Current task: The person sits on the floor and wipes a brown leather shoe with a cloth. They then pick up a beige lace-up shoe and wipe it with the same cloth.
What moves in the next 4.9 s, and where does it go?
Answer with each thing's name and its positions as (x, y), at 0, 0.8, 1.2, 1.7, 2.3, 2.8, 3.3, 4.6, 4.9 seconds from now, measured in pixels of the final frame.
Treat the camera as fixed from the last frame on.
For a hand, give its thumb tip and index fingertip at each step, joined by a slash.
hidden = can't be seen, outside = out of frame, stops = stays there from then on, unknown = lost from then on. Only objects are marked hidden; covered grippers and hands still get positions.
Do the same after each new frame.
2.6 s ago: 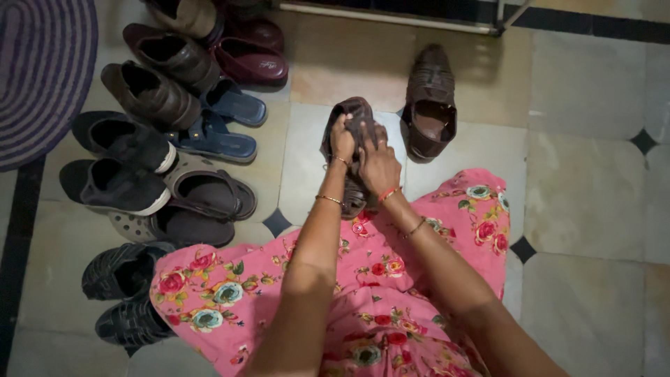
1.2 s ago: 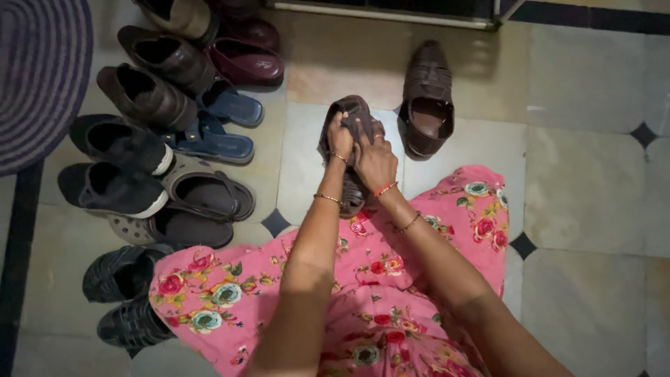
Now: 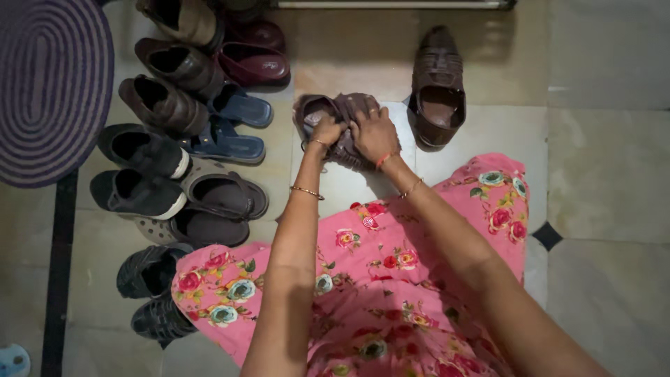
dark brown cloth: (357, 111) (358, 111) (365, 87) (329, 119) (351, 85) (331, 120) (352, 92) (341, 95) (335, 101)
left hand: (347, 124)/(340, 125) (328, 111)/(344, 113) (327, 112)/(347, 108) (321, 124)/(336, 108) (317, 125)/(340, 112) (320, 127)/(335, 113) stops
right hand: (352, 124)/(355, 104) (349, 130)/(341, 109) (364, 98)/(364, 80) (325, 134)/(328, 127) (359, 96)/(351, 77) (326, 139)/(322, 124) (356, 109)/(345, 93) (348, 102)/(338, 87) (341, 113)/(330, 98)

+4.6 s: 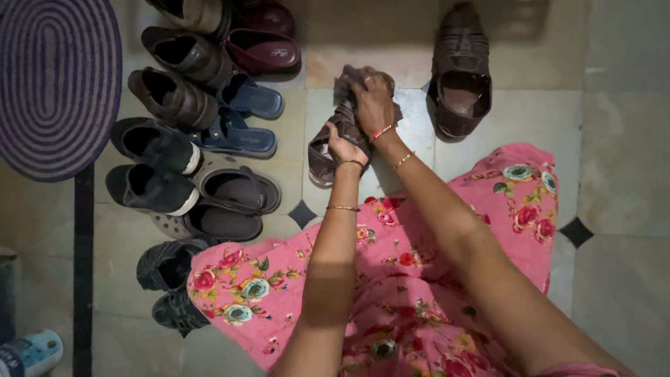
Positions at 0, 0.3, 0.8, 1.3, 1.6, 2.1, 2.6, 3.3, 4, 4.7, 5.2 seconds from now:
brown woven leather shoe: (349, 127) (348, 123) (344, 128) (355, 130) (354, 117) (364, 129) (365, 116) (364, 120) (367, 120) (363, 108) (368, 116)
dark brown cloth: (354, 87) (348, 94) (352, 123) (401, 117) (401, 85) (366, 68) (370, 115) (366, 102) (359, 85) (376, 136) (370, 100)
left hand: (326, 120)/(346, 108) (327, 119)/(346, 109) (317, 117)/(338, 108) (375, 155)/(366, 128) (357, 119)/(346, 115) (356, 109)/(368, 103) (347, 110)/(355, 103) (359, 118)/(369, 111) (365, 120)/(373, 112) (358, 113)/(374, 110) (363, 120)/(370, 113)
right hand: (361, 94)/(350, 79) (353, 107)/(342, 92) (358, 139)/(346, 123) (406, 112)/(406, 95) (406, 89)/(406, 69) (370, 83)/(365, 59) (373, 139)/(369, 111) (379, 113)/(373, 82) (375, 95)/(363, 67) (387, 153)/(381, 125) (386, 114)/(376, 85)

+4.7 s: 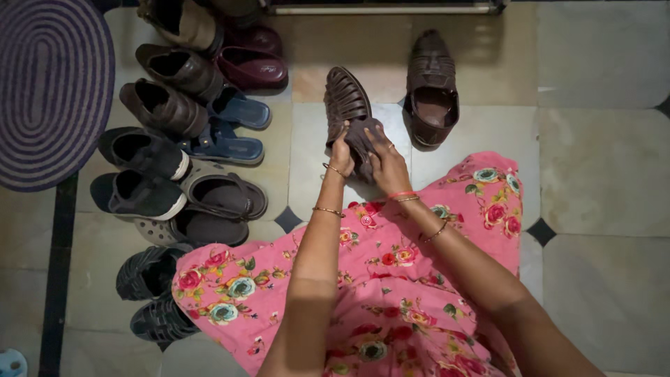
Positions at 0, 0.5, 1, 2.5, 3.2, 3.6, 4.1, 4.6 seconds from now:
brown woven leather shoe: (351, 118) (356, 127) (356, 128) (354, 120) (357, 127) (356, 126) (348, 118) (327, 124)
dark brown cloth: (362, 139) (356, 107) (344, 82) (355, 122) (347, 85) (353, 109) (359, 141) (362, 139)
left hand: (346, 123)/(361, 121) (351, 130)/(358, 124) (355, 129)/(363, 124) (351, 128)/(363, 125) (356, 129)/(369, 128) (352, 129)/(363, 122) (349, 125)/(359, 131) (352, 136)/(352, 137)
right hand: (373, 155)/(367, 129) (371, 120)/(361, 93) (354, 93)/(341, 68) (367, 135)/(361, 107) (359, 90)/(347, 67) (367, 120)/(359, 96) (367, 155)/(365, 132) (371, 138)/(375, 125)

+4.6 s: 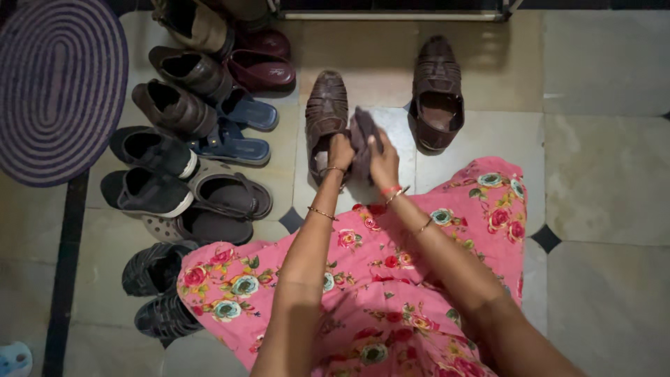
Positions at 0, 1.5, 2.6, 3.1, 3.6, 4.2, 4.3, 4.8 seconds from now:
brown woven leather shoe: (328, 126) (352, 140) (355, 132) (351, 135) (351, 138) (352, 141) (349, 143) (348, 137)
dark brown cloth: (362, 138) (335, 135) (335, 146) (363, 98) (351, 117) (339, 128) (345, 112) (355, 99)
left hand: (352, 138)/(352, 139) (385, 153)/(382, 138) (384, 159)/(358, 146) (385, 144)/(376, 156) (383, 144)/(371, 152) (385, 152)/(365, 148) (385, 149)/(376, 156) (383, 148)/(375, 159)
right hand: (371, 137)/(375, 125) (347, 150)/(330, 146) (325, 183)/(315, 177) (380, 101)/(367, 94) (348, 132)/(329, 124) (338, 139)/(325, 140) (357, 124)/(343, 121) (362, 107)/(347, 97)

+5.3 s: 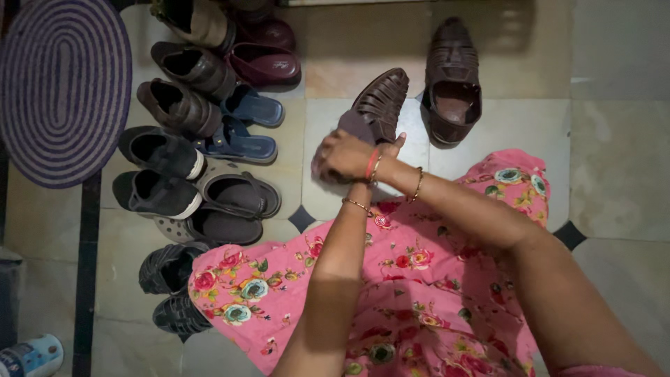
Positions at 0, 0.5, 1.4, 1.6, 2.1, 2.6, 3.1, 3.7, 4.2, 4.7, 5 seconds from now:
brown woven leather shoe: (371, 120) (359, 124) (355, 126) (356, 125) (353, 123) (355, 127) (355, 129) (354, 124) (356, 131) stops
dark brown cloth: (350, 136) (361, 86) (361, 105) (365, 79) (360, 76) (359, 115) (357, 99) (365, 76) (363, 123) (362, 117) (356, 93)
left hand: (394, 145)/(382, 141) (390, 132)/(382, 134) (355, 121)/(364, 114) (364, 134)/(363, 109) (359, 121)/(366, 109) (347, 119)/(368, 116) (349, 119)/(367, 112) (350, 121)/(364, 119) (345, 122)/(364, 119) (347, 124)/(357, 128) (346, 122)/(361, 120)
right hand: (343, 184)/(329, 169) (376, 95)/(355, 87) (366, 119)/(358, 101) (368, 93)/(360, 73) (365, 91)/(354, 72) (364, 129)/(355, 108) (366, 117)/(354, 93) (369, 87)/(362, 66) (367, 136)/(362, 111) (368, 132)/(364, 111) (364, 107)/(352, 89)

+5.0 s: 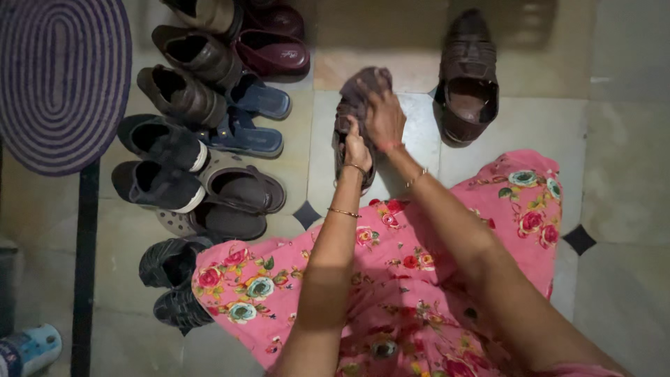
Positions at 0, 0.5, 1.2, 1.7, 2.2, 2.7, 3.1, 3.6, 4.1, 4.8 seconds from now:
brown woven leather shoe: (358, 127) (357, 129) (356, 130) (358, 124) (360, 130) (350, 135) (351, 121) (354, 115) (353, 110) (357, 117)
dark brown cloth: (363, 89) (363, 91) (357, 100) (372, 80) (371, 120) (373, 130) (354, 102) (364, 142) (363, 131) (350, 104)
left hand: (350, 118)/(366, 116) (350, 121)/(365, 114) (343, 120)/(367, 112) (349, 121)/(359, 120) (345, 121)/(366, 116) (368, 135)/(363, 150) (336, 113)/(352, 101) (333, 114)/(363, 113) (346, 114)/(364, 108) (352, 120)/(366, 110)
right hand: (371, 104)/(359, 85) (366, 103)/(365, 96) (349, 119)/(347, 97) (380, 94)/(371, 70) (379, 134)/(382, 112) (379, 141)/(383, 127) (358, 113)/(353, 90) (371, 164)/(362, 137) (371, 138)/(368, 111) (360, 109)/(347, 82)

